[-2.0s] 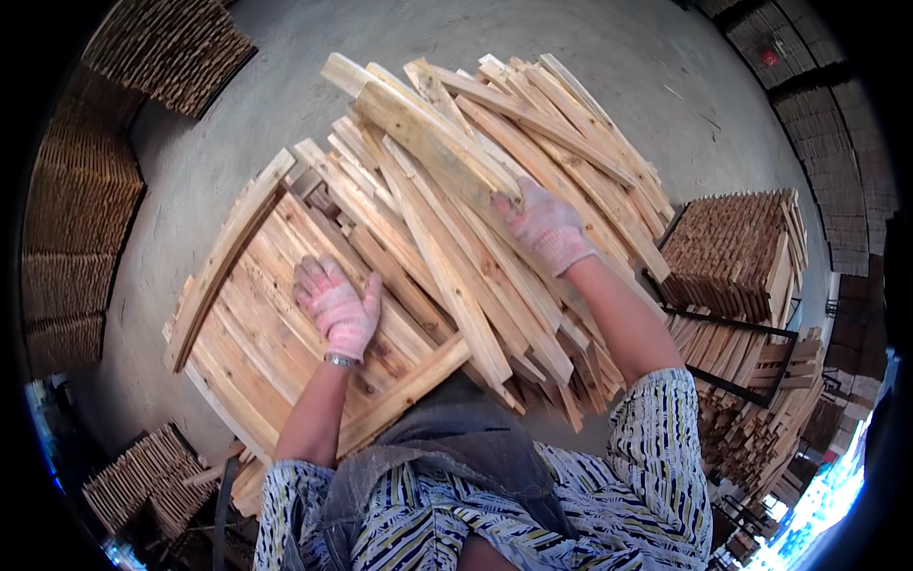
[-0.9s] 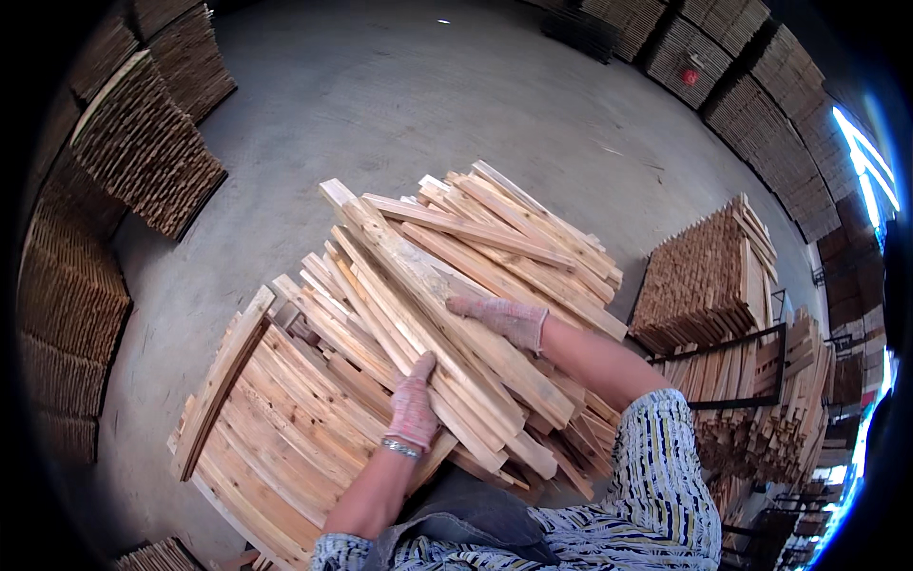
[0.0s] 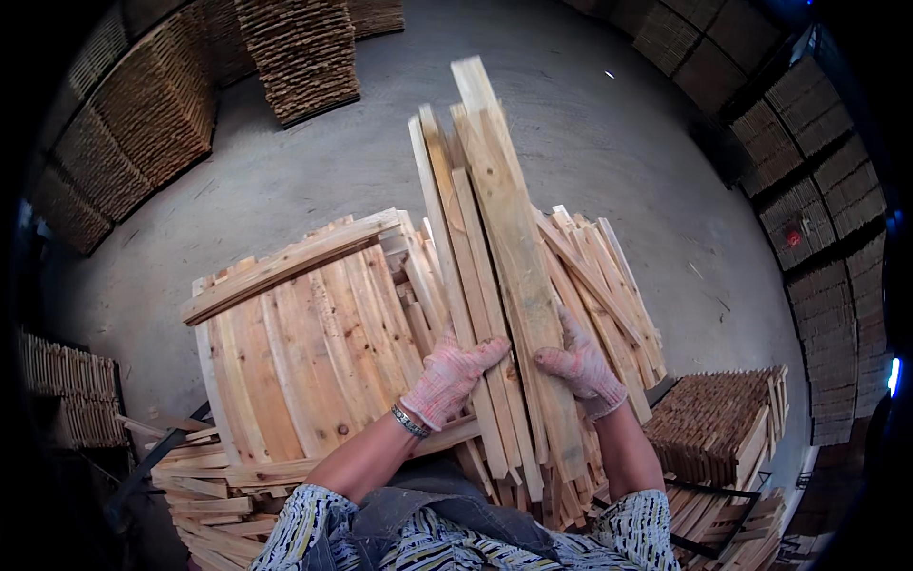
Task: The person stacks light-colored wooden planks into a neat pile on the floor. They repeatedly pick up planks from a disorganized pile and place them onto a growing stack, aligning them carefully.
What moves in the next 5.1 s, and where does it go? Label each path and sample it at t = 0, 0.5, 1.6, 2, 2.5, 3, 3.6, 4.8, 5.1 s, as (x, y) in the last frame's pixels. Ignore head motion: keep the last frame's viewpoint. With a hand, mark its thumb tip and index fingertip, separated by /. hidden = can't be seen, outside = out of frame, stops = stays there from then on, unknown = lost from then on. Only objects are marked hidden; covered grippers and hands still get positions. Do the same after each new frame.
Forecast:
pale pinkish plank: (451, 293) (200, 228) (283, 372) (290, 374) (268, 374) (261, 375) (251, 366) (237, 377) (242, 379)
tan wooden plank: (474, 293) (181, 261) (288, 377) (301, 379) (292, 372) (292, 372) (300, 367) (260, 374) (270, 368)
whitish wooden plank: hidden hidden hidden (348, 343) (354, 340) (368, 331) (368, 334) (268, 376) (275, 374)
greenish stained plank: (525, 285) (281, 175) (314, 366) (340, 350) (339, 350) (341, 351) (341, 351) (341, 351) (352, 340)
left hand: (501, 340)/(486, 314) (290, 334)/(275, 272) (286, 336)/(265, 329) (298, 344)/(255, 325) (262, 367)/(246, 337) (275, 374)/(233, 345) (315, 372)/(275, 342) (247, 363)/(242, 353) (250, 364)/(242, 353)
right hand: (536, 358)/(537, 298) (309, 364)/(373, 211) (284, 352)/(308, 338) (335, 348)/(368, 295) (336, 338)/(362, 298) (357, 310)/(376, 294) (348, 314)/(371, 295) (264, 360)/(295, 331) (341, 353)/(368, 307)

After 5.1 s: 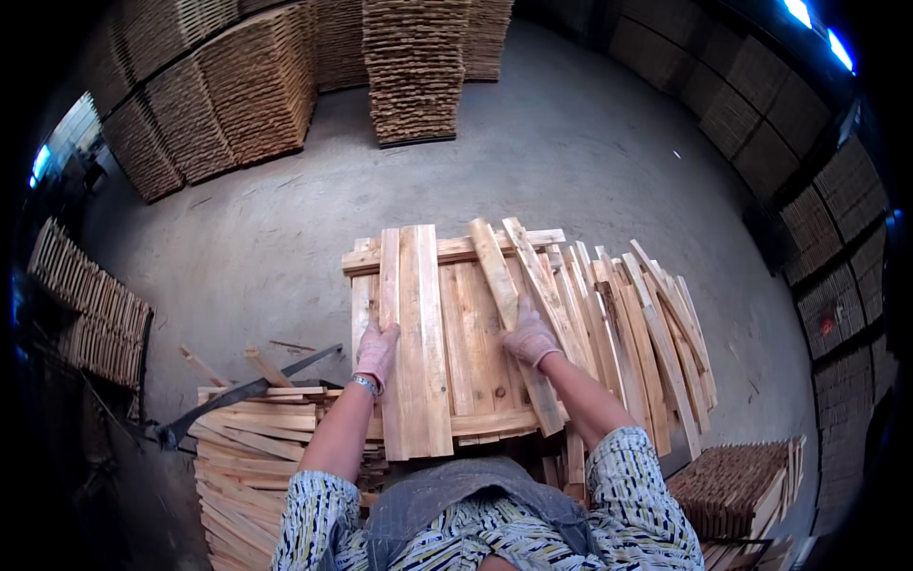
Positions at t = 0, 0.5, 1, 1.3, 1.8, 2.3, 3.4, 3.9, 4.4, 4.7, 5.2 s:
pale pinkish plank: (389, 340) (382, 342) (355, 344) (346, 345) (340, 339) (349, 330) hidden hidden hidden (349, 332) (349, 332)
tan wooden plank: (411, 340) (402, 343) (373, 342) (366, 343) stops
whitish wooden plank: (432, 340) (423, 340) (395, 340) (386, 345) stops
greenish stained plank: (514, 323) (445, 341) (416, 341) (407, 345) (401, 348) stops
knotty cream plank: (549, 307) (549, 307) (549, 307) (534, 305) (447, 331) (431, 339) hidden hidden (444, 323) stops
pair of pale planks: hidden hidden hidden hidden hidden hidden (668, 320) (666, 334) (661, 344) (664, 344) (598, 343)
orange-tan plank: hidden hidden hidden hidden hidden hidden (698, 294) (692, 295) (681, 308) (691, 293) (606, 293)
left hand: (396, 330)/(381, 321) (395, 346)/(382, 336) (368, 345)/(351, 339) (358, 350)/(343, 339) (354, 318)/(342, 307) (344, 316)/(343, 313) (358, 320)/(324, 299) (360, 315)/(324, 301) (355, 322)/(323, 308) (359, 320)/(330, 309) (376, 315)/(341, 303)
right hand: (501, 332)/(528, 301) (437, 329)/(456, 319) (400, 335)/(429, 313) (498, 311)/(522, 278) (434, 333)/(449, 312) (402, 340)/(426, 313) (674, 317)/(685, 308) (673, 320)/(678, 324) (658, 344)/(664, 336) (673, 336)/(669, 330) (588, 345)/(614, 323)

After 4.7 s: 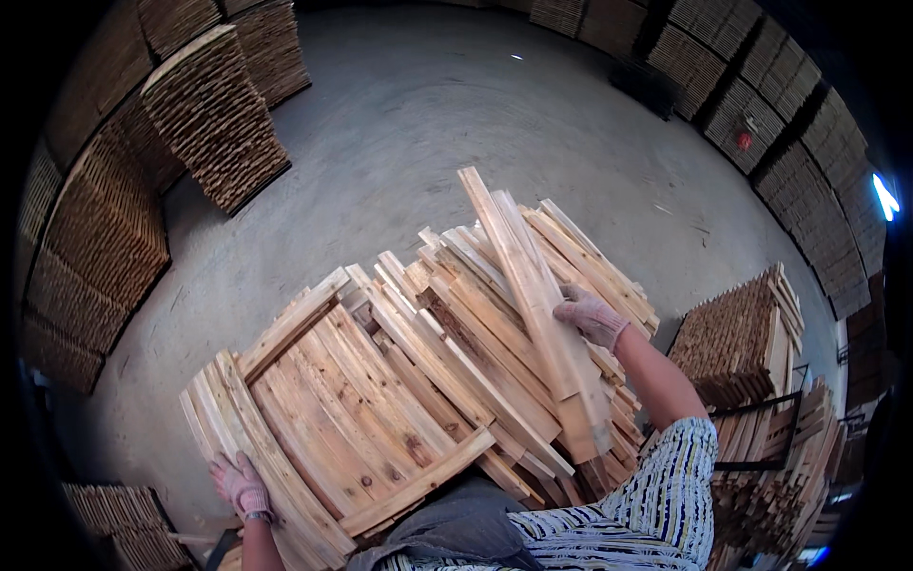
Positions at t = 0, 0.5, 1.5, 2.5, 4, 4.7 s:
pair of pale planks: (553, 311) (471, 348) (410, 338) (283, 461) stops
orange-tan plank: (525, 285) (385, 363) (385, 363) (385, 363) (555, 334) (542, 364)
left hand: (238, 456)/(216, 456) (244, 447)/(219, 448) (248, 446)/(221, 448) (252, 442)/(225, 443) (239, 445)/(215, 446) (252, 446)/(225, 447)
right hand: (550, 314)/(549, 296) (456, 363)/(477, 321) (395, 349)/(406, 325) (294, 491)/(307, 447) (536, 345)/(555, 316) (534, 344)/(551, 304)

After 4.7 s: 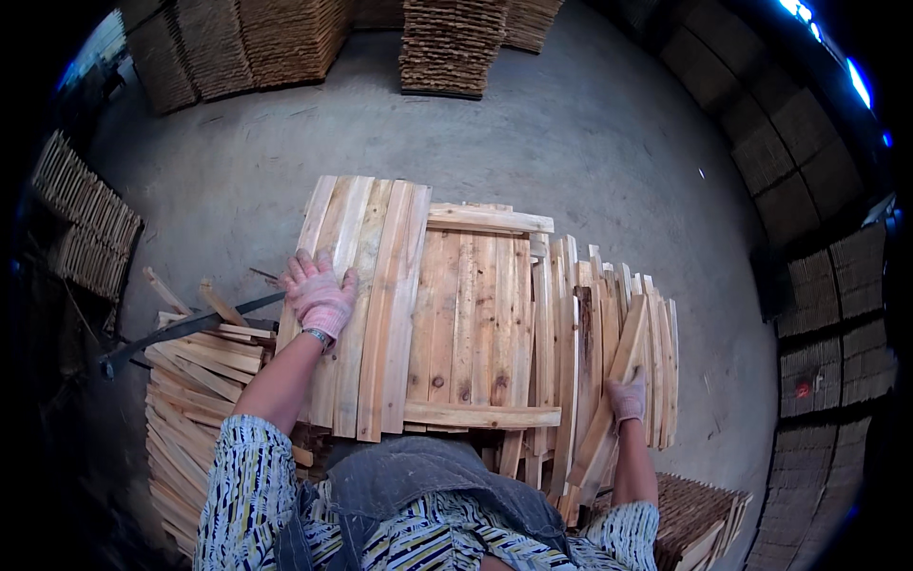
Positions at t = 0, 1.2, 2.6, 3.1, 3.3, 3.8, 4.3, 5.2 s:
orange-tan plank: (613, 400) (405, 310) stops
narrow whitish plank: hidden hidden (633, 353) (643, 355) (643, 350) (511, 292) (495, 320) (432, 315)
left hand: (349, 273)/(317, 252) (347, 266)/(317, 247) (321, 270)/(298, 249) (331, 274)/(307, 252) (332, 274)/(307, 253) (344, 269)/(315, 248) (347, 272)/(318, 250) (321, 265)/(296, 244)
right hand: (614, 383)/(642, 367) (441, 281)/(470, 260) (627, 382)/(648, 362) (636, 378)/(651, 368) (634, 370)/(647, 359) (492, 308)/(529, 280) (469, 341)/(504, 319) (613, 374)/(652, 361)

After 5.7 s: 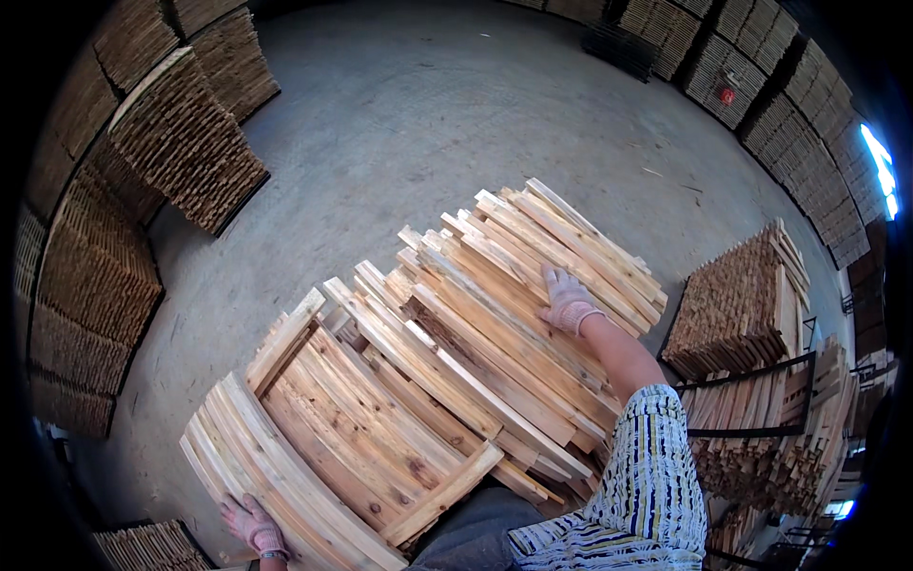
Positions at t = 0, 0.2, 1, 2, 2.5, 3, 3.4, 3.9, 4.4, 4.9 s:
small bunch of reddish planks: (549, 288) (548, 276) (311, 339) (348, 420) (315, 427) stops
left hand: (246, 496)/(225, 496) (248, 494)/(226, 494) (256, 481)/(231, 482) (257, 479)/(232, 481) (246, 485)/(221, 488) (265, 428)/(239, 435) (268, 408)/(240, 415) (274, 417)/(247, 423) stops
right hand: (541, 312)/(548, 265) (544, 305)/(555, 258) (330, 435)/(339, 369) (338, 429)/(340, 380) (378, 436)/(382, 395) (609, 239)/(615, 243) (594, 215)/(602, 221) (589, 211)/(601, 234) (591, 220)/(594, 231) (586, 232)/(582, 241)

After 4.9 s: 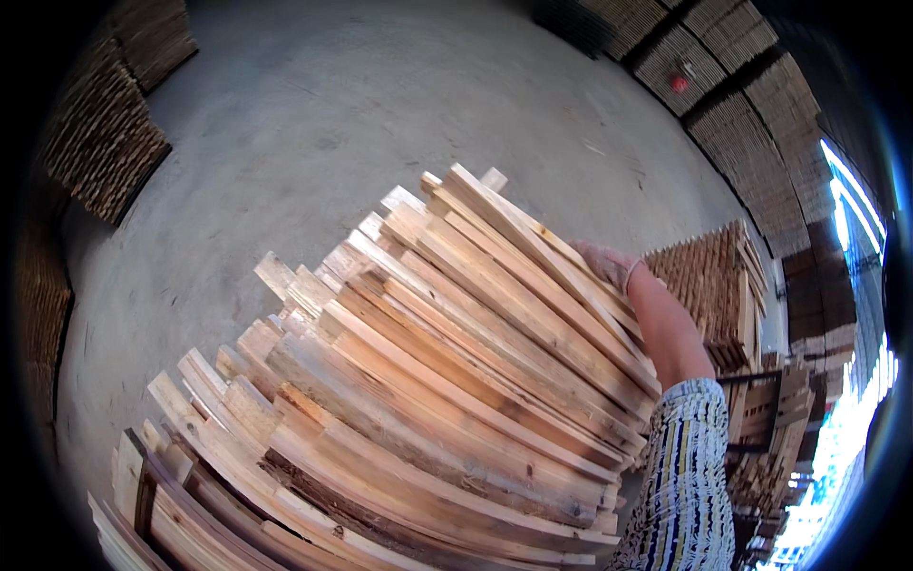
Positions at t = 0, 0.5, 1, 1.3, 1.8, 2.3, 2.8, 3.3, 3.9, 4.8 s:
loose bunch of planks: (556, 271) (554, 271) (531, 292) (530, 301) (504, 338) (459, 449) (430, 544) stops
narrow yellowish slat: hidden hidden (560, 248) (584, 272) (593, 336) (563, 328) (498, 305) (535, 215) (512, 225) hidden
left hand: (181, 544)/(156, 548) (189, 553)/(163, 557) (185, 556)/(157, 559) (180, 553)/(151, 554) (182, 564)/(153, 564) outside unknown
right hand: (566, 254)/(555, 262) (563, 246)/(555, 263) (592, 271)/(571, 278) (550, 283)/(540, 283) (546, 295)/(534, 296) (532, 426)/(523, 399) (479, 264)/(518, 244) (552, 281)/(568, 239) (557, 279)/(566, 243) unknown

